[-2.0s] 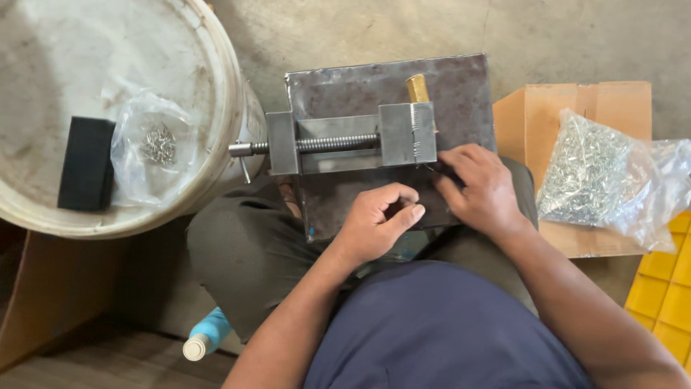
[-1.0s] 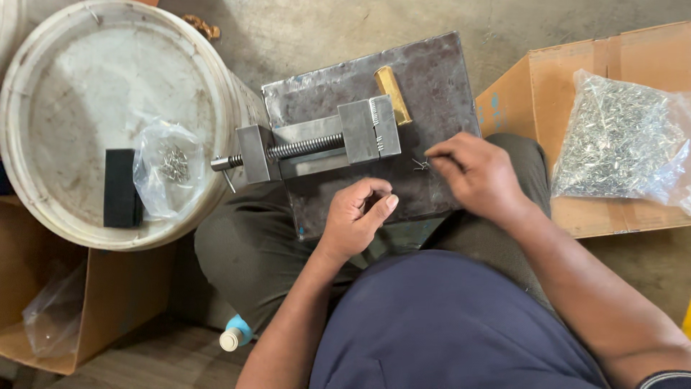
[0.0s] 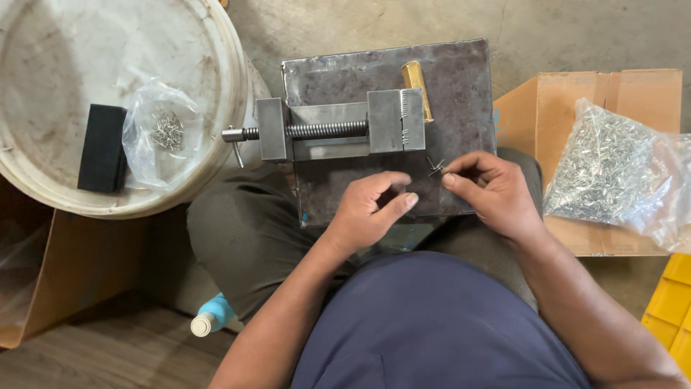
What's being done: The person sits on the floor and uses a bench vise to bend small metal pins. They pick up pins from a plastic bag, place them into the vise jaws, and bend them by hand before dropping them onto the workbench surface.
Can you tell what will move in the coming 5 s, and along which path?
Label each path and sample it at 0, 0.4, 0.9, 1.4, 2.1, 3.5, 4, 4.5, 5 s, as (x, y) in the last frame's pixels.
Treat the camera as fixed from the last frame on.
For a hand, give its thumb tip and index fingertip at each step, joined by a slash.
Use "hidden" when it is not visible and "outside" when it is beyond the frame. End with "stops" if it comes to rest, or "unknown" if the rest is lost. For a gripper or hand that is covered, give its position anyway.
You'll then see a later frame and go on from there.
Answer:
small metal pin: (441, 171) (420, 198) (418, 197) (424, 144) (413, 143) hidden hidden hidden hidden
left hand: (414, 199)/(410, 184) (417, 204)/(416, 213) (414, 206)/(415, 202) (414, 206)/(411, 192) (415, 208)/(413, 198) (406, 196)/(408, 185) (409, 197)/(410, 186) (409, 197)/(410, 187) (410, 197)/(405, 198)
right hand: (447, 180)/(446, 172) (430, 201)/(424, 195) (430, 199)/(428, 193) (432, 149)/(435, 142) (424, 147)/(421, 135) (435, 195)/(432, 181) (424, 193)/(431, 183) (426, 194)/(424, 187) (423, 200)/(424, 190)

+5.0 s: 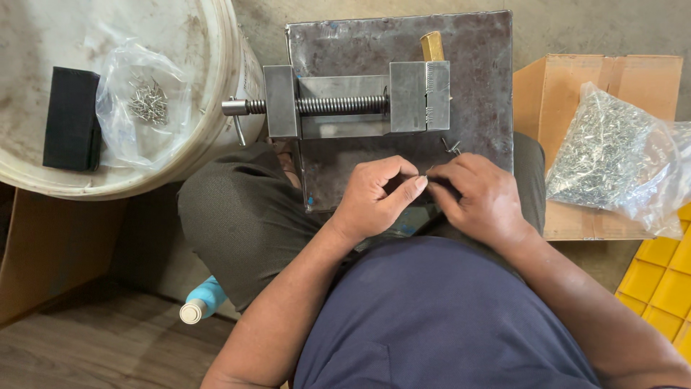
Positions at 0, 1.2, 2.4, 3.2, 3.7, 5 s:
small metal pin: (425, 177) (449, 146) hidden hidden hidden hidden
small metal pin: hidden hidden (453, 148) (442, 171) (437, 167) hidden
left hand: (421, 181)/(415, 183) (431, 191)/(426, 188) (424, 185)/(419, 179) (428, 183)/(428, 162) (427, 180)/(427, 179) (418, 179)/(413, 182)
right hand: (432, 184)/(434, 174) (457, 150)/(463, 142) (468, 149)/(468, 139) (459, 169)/(452, 170) (449, 169)/(453, 162) (462, 156)/(463, 147)

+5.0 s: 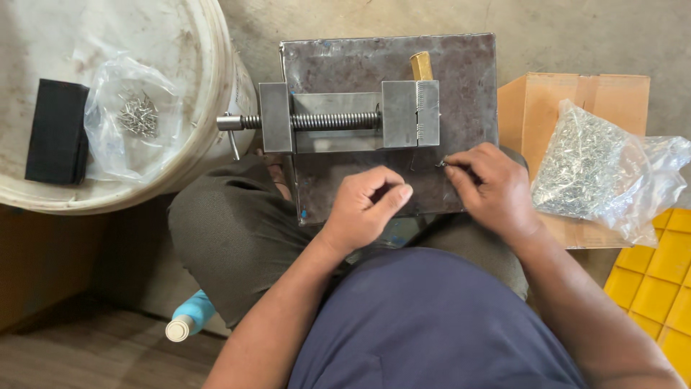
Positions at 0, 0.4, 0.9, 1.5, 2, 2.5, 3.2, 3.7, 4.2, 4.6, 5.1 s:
small metal pin: (443, 163) (413, 178) (416, 200) (429, 198) (425, 192) (430, 133) hidden hidden hidden hidden hidden
left hand: (408, 190)/(404, 193) (407, 185)/(404, 188) (409, 186)/(406, 183) (421, 202)/(423, 189) (418, 196)/(418, 196) (421, 206)/(417, 191) (417, 200)/(414, 185) stops
right hand: (450, 169)/(451, 161) (419, 180)/(423, 175) (421, 219)/(421, 205) (437, 206)/(437, 202) (438, 195)/(440, 188) (437, 134)/(440, 126) (469, 135)/(468, 126) (443, 174)/(446, 165) (473, 149)/(472, 141) (441, 172)/(445, 154) (462, 161)/(462, 151)

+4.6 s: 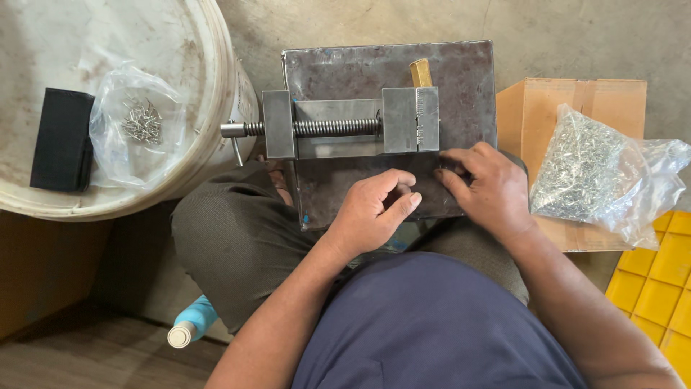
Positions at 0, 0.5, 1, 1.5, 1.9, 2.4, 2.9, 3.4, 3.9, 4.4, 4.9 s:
small metal pin: (440, 168) (440, 168) (442, 167) (436, 175) (421, 195) (431, 174) (428, 136) hidden hidden hidden hidden
small metal pin: hidden hidden hidden hidden hidden hidden (451, 181) (451, 181) (446, 171) (447, 169) (434, 180)
left hand: (418, 198)/(413, 185) (417, 197)/(413, 183) (417, 198)/(413, 185) (421, 201)/(415, 182) (418, 199)/(415, 203) (420, 201)/(419, 194) (425, 211)/(421, 197) (423, 211)/(419, 196) (417, 202)/(412, 190) (418, 201)/(413, 190) (424, 202)/(418, 184)
right hand: (439, 172)/(443, 155) (460, 161)/(460, 151) (447, 175)/(450, 159) (442, 181)/(445, 174) (431, 196)/(427, 193) (442, 175)/(447, 169) (440, 140)/(443, 133) (459, 139)/(460, 129) (451, 177)/(451, 165) (452, 175)/(451, 164) (440, 180)/(443, 176)

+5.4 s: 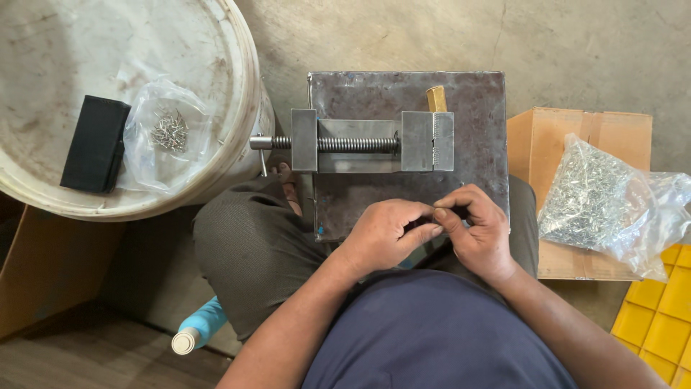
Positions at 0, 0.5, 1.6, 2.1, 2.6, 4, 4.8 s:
small metal pin: (434, 210) (434, 212) (441, 169) (439, 169) hidden hidden hidden
small metal pin: (457, 195) (457, 195) (457, 195) (457, 195) (457, 195) (437, 209) (445, 210)
left hand: (439, 231)/(437, 218) (433, 220)/(434, 216) (438, 223)/(435, 210) (437, 224)/(432, 210) (433, 220)/(429, 207) (433, 217)/(434, 216) (438, 224)/(434, 221)
right hand: (440, 210)/(444, 205) (443, 216)/(445, 210) (451, 172)/(452, 163) (452, 172)/(452, 158) (473, 187)/(472, 178) (446, 215)/(443, 206) (455, 209)/(455, 206)

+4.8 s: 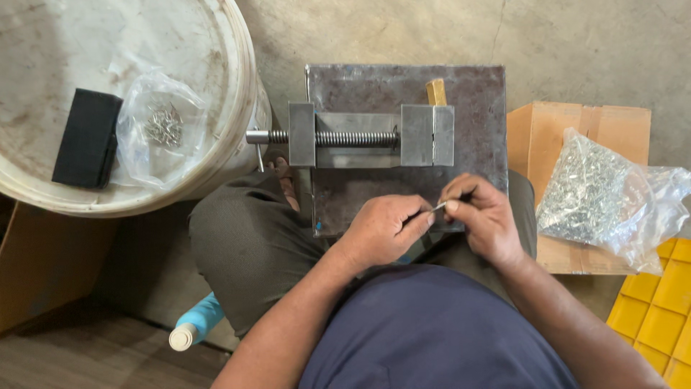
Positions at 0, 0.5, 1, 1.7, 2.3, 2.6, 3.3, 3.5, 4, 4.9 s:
small metal pin: (441, 205) (448, 155) (439, 152) (441, 167) (439, 163) (439, 163) (436, 164) (436, 162) hidden hidden
small metal pin: hidden (434, 210) (432, 212) (436, 212) (436, 212) (437, 213) (435, 212) (433, 208) (431, 207) (440, 161)
right hand: (451, 204)/(450, 201) (459, 156)/(465, 151) (449, 154)/(454, 151) (448, 167)/(456, 164) (447, 163)/(454, 159) (447, 163)/(455, 159) (442, 168)/(445, 159) (451, 168)/(455, 160) (437, 210)/(439, 203) (447, 164)/(452, 157)

